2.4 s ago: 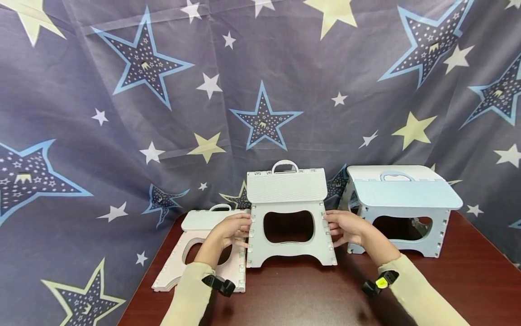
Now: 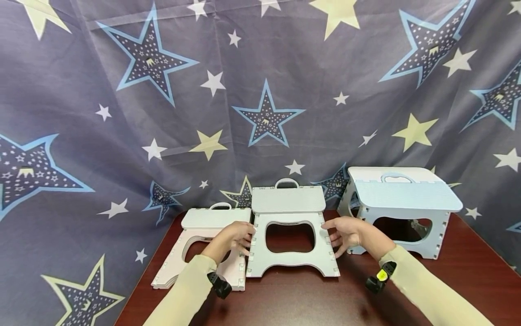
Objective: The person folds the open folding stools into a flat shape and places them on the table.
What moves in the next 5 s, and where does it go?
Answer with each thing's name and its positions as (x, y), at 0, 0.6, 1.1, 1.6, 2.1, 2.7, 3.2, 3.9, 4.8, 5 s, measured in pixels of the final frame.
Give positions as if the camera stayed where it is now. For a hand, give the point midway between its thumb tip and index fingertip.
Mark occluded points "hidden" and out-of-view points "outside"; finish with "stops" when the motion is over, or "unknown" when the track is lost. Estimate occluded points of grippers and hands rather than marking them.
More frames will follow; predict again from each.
light grey folding stool: (290, 220) (291, 223) (291, 225) (291, 226) (291, 227) stops

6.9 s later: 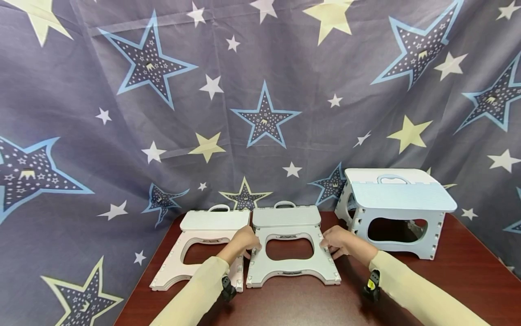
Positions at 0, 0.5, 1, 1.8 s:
left hand: (251, 243) (256, 234) (283, 206) (324, 188)
right hand: (314, 242) (312, 237) (309, 205) (388, 152)

